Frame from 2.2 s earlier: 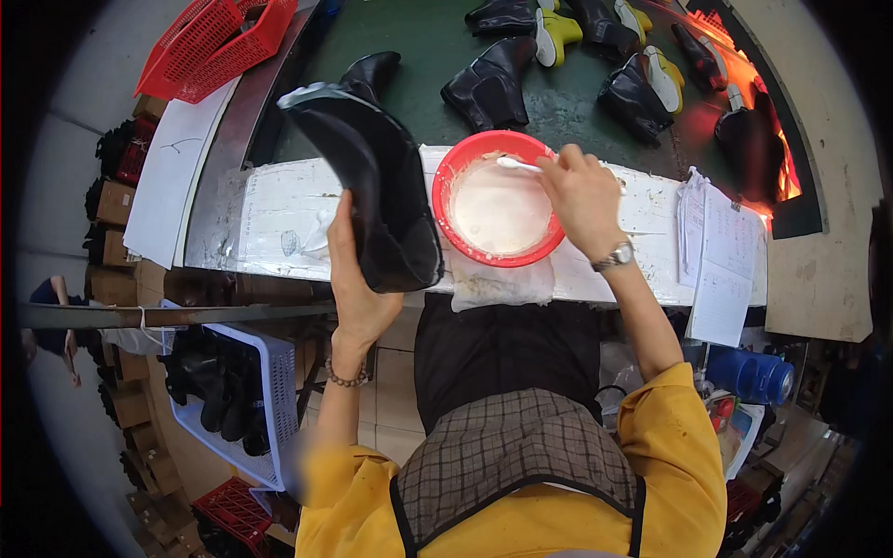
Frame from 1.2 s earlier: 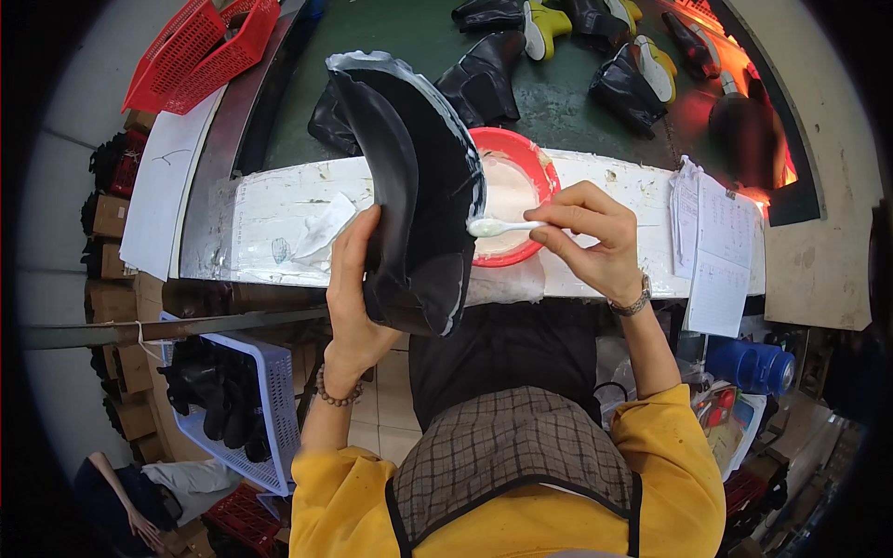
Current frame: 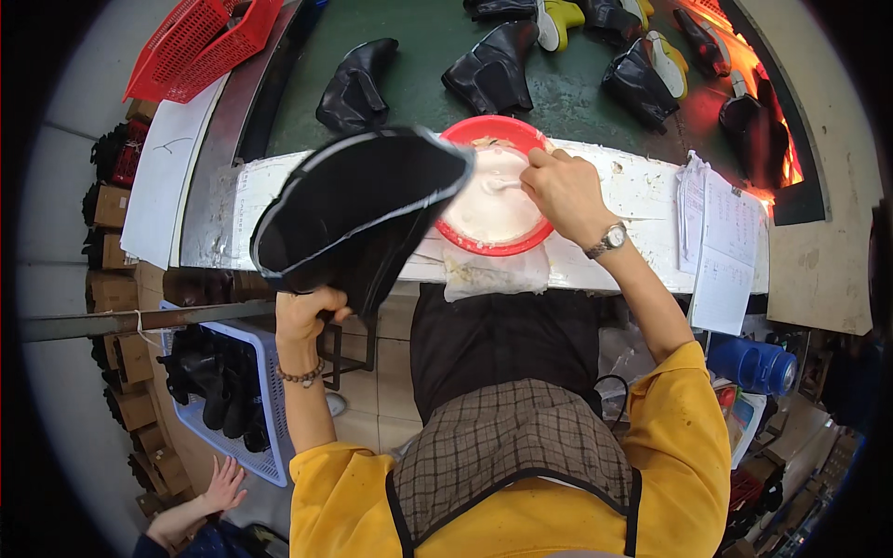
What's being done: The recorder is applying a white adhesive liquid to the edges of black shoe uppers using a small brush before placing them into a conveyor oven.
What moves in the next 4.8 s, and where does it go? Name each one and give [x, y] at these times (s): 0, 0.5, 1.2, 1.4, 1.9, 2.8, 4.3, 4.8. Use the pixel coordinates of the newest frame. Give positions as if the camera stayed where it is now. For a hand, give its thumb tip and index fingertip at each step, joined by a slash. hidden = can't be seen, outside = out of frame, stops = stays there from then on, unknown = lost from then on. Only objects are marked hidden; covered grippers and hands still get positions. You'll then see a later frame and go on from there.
small white toothbrush: [513, 186] [510, 184] [495, 184] [459, 205] [606, 141] [620, 152] [587, 144] [500, 214]
black shoe upper: [356, 216] [395, 247] [459, 282] [495, 305] [364, 136] [407, 5] [414, 8] [414, 8]
black shoe upper: hidden hidden hidden hidden hidden hidden [354, 210] [373, 211]
left hand: [332, 293]/[332, 256] [325, 326]/[330, 299] [379, 338]/[409, 291] [411, 350]/[448, 320] [352, 185]/[372, 168] [411, 11]/outside [334, 223]/[313, 190] [390, 196]/[350, 152]
right hand: [534, 181]/[536, 176] [539, 188]/[537, 172] [529, 180]/[523, 163] [489, 190]/[485, 176] [605, 147]/[597, 155] [618, 166]/[611, 167] [602, 158]/[594, 155] [521, 205]/[527, 207]

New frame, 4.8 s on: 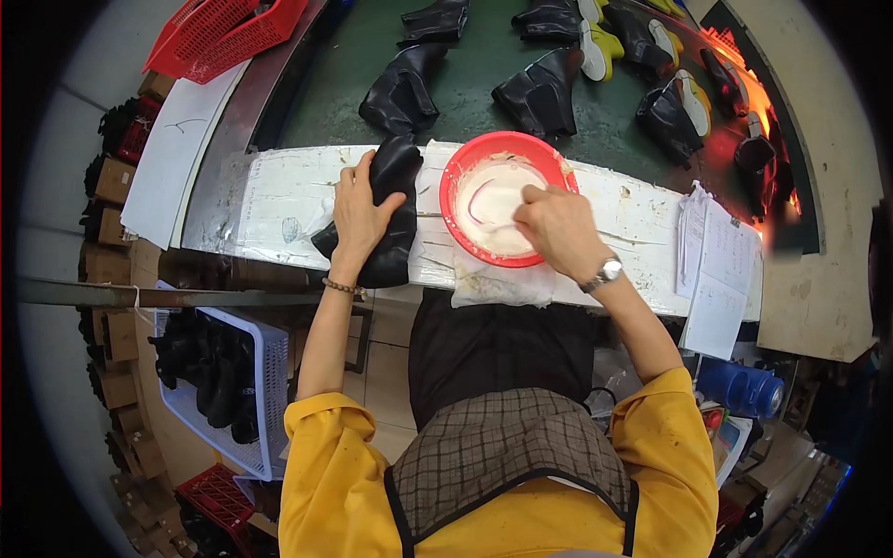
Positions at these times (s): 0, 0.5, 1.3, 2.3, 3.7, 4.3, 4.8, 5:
small white toothbrush: [511, 226] [575, 182] [571, 206] [544, 201] [561, 169] [544, 216] [524, 215] [529, 196]
black shoe upper: [385, 212] [388, 268] [463, 286] [428, 206] [477, 212] [457, 149] [413, 139] [340, 169]
left hand: [403, 199]/[369, 151] [428, 208]/[443, 236] [468, 270]/[468, 257] [422, 186]/[416, 177] [457, 290]/[421, 203] [455, 225]/[403, 148] [407, 209]/[356, 147] [341, 275]/[341, 242]
right hand: [532, 219]/[537, 221] [568, 217]/[579, 183] [590, 215]/[585, 202] [539, 226]/[544, 194] [583, 185]/[585, 174] [569, 223]/[570, 205] [553, 229]/[550, 217] [548, 194]/[556, 197]

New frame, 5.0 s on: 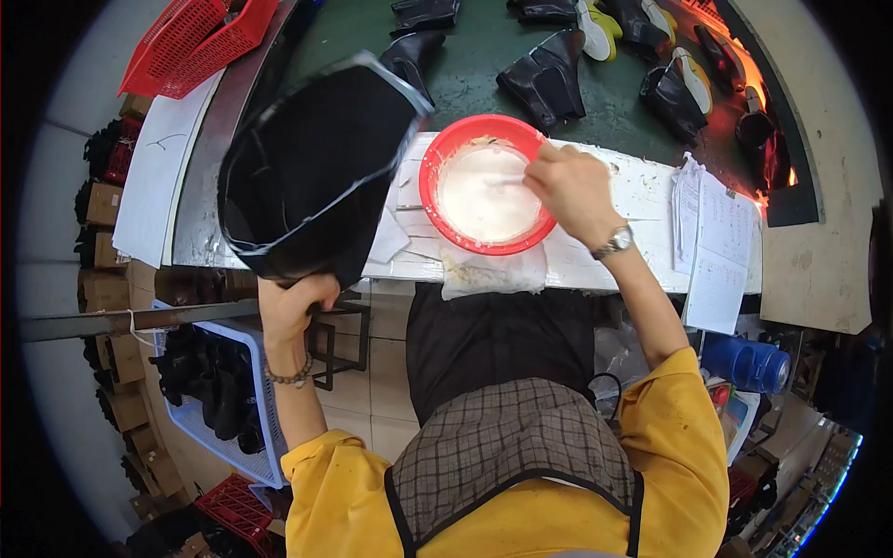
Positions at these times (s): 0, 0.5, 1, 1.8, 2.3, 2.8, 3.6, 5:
small white toothbrush: [513, 183] [497, 164] [487, 157] [411, 196] [598, 150] [605, 146] [597, 144] [502, 210]
black shoe upper: [315, 174] [395, 245] [427, 260] [479, 290] [292, 100] [322, 85] stops
black shoe upper: hidden hidden hidden hidden hidden hidden [227, 404] [338, 213]
left hand: [328, 281]/[325, 247] [310, 350]/[339, 284] [335, 359]/[357, 285] [364, 365]/[423, 310] [264, 127]/[299, 118] [275, 161]/[270, 144] [209, 373]/[225, 367] [333, 195]/[304, 163]
right hand: [533, 178]/[541, 181] [536, 170]/[530, 153] [525, 161]/[516, 145] [447, 182]/[434, 166] [597, 159]/[589, 162] [604, 154]/[598, 158] [599, 153]/[593, 156] [519, 199]/[523, 195]

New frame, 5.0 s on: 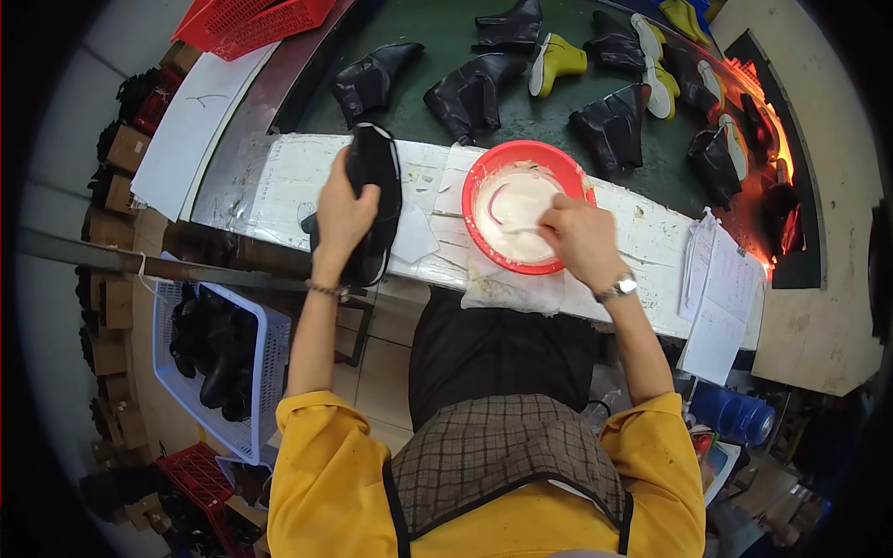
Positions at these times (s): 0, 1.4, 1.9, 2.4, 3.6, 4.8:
small white toothbrush: [527, 230] [532, 221] [587, 206] [547, 185] [546, 202] [515, 202]
black shoe upper: [368, 204] [403, 194] [388, 179] [469, 193] [415, 156] [458, 268]
left hand: [368, 186]/[345, 148] [405, 188]/[361, 128] [378, 231]/[372, 164] [426, 281]/[420, 201] [376, 230]/[374, 162] [363, 326]/[410, 227]
right hand: [546, 223]/[550, 220] [554, 221]/[552, 213] [599, 220]/[604, 215] [560, 197]/[562, 187] [562, 217]/[559, 211] [552, 210]/[549, 190]

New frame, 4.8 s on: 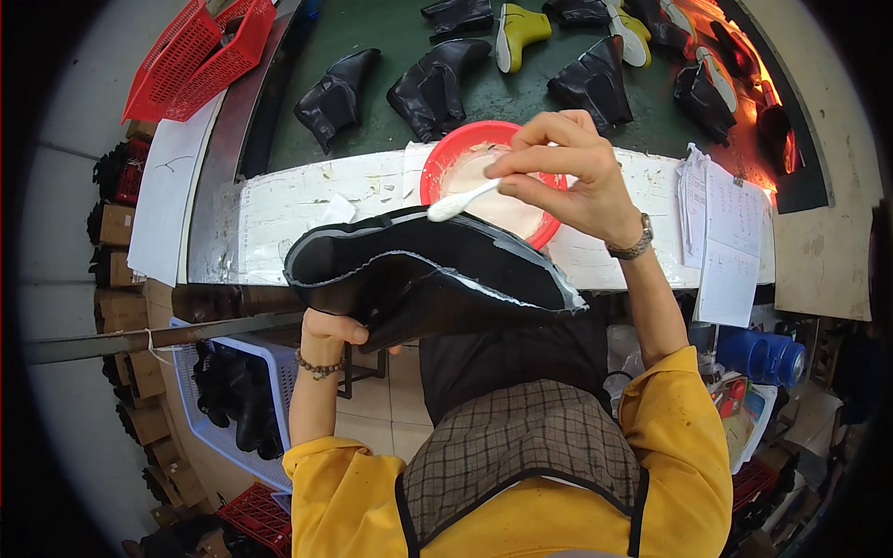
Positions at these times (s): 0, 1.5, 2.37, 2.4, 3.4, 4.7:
small white toothbrush: [472, 195] [501, 204] [605, 118] [608, 127] [609, 149] [605, 139]
black shoe upper: [426, 279] [471, 290] [332, 142] [325, 131] [356, 18] [356, 18]
left hand: [357, 351]/[379, 244] [394, 343]/[442, 276] [310, 226]/[366, 193] [305, 198]/[356, 172] [378, 87]/[375, 45] [234, 407]/[221, 397]
right hand: [513, 193]/[503, 174] [533, 200]/[526, 177] [589, 132]/[582, 130] [599, 136]/[592, 138] [606, 165]/[602, 163] [601, 155]/[597, 152]

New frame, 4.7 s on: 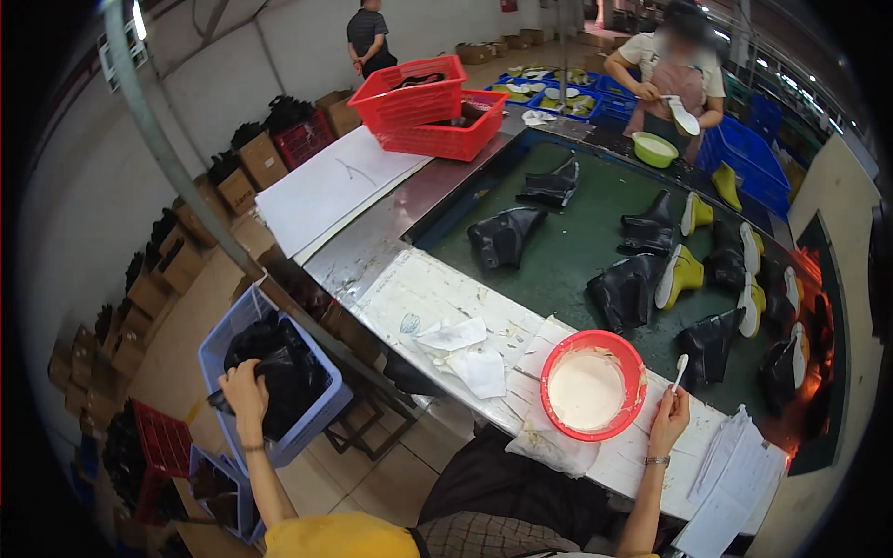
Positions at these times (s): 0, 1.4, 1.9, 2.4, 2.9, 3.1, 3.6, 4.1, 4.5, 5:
small white toothbrush: [678, 379] [678, 379] [577, 393] [641, 407] [606, 388] [592, 395] [592, 395] [596, 399] [634, 391] [639, 403]
black shoe upper: [265, 379] [486, 325] [477, 322] [472, 326] [506, 405] [513, 390] [504, 345] [513, 345] [484, 318] [407, 288]
left hand: [261, 378]/[258, 363] [468, 318]/[489, 280] [499, 334]/[493, 264] [489, 303]/[489, 274] [529, 396]/[534, 392] [531, 361]/[534, 360] [508, 352]/[493, 294] [477, 394]/[491, 328] [459, 362]/[460, 302] [407, 327]/[393, 291]
right hand: [669, 391]/[667, 388] [670, 389]/[666, 386] [595, 395]/[600, 399] [648, 421]/[652, 414] [619, 397]/[624, 386] [607, 403]/[612, 393] [605, 398]/[608, 401] [608, 404]/[611, 403] [646, 392]/[649, 396] [657, 404]/[650, 396]

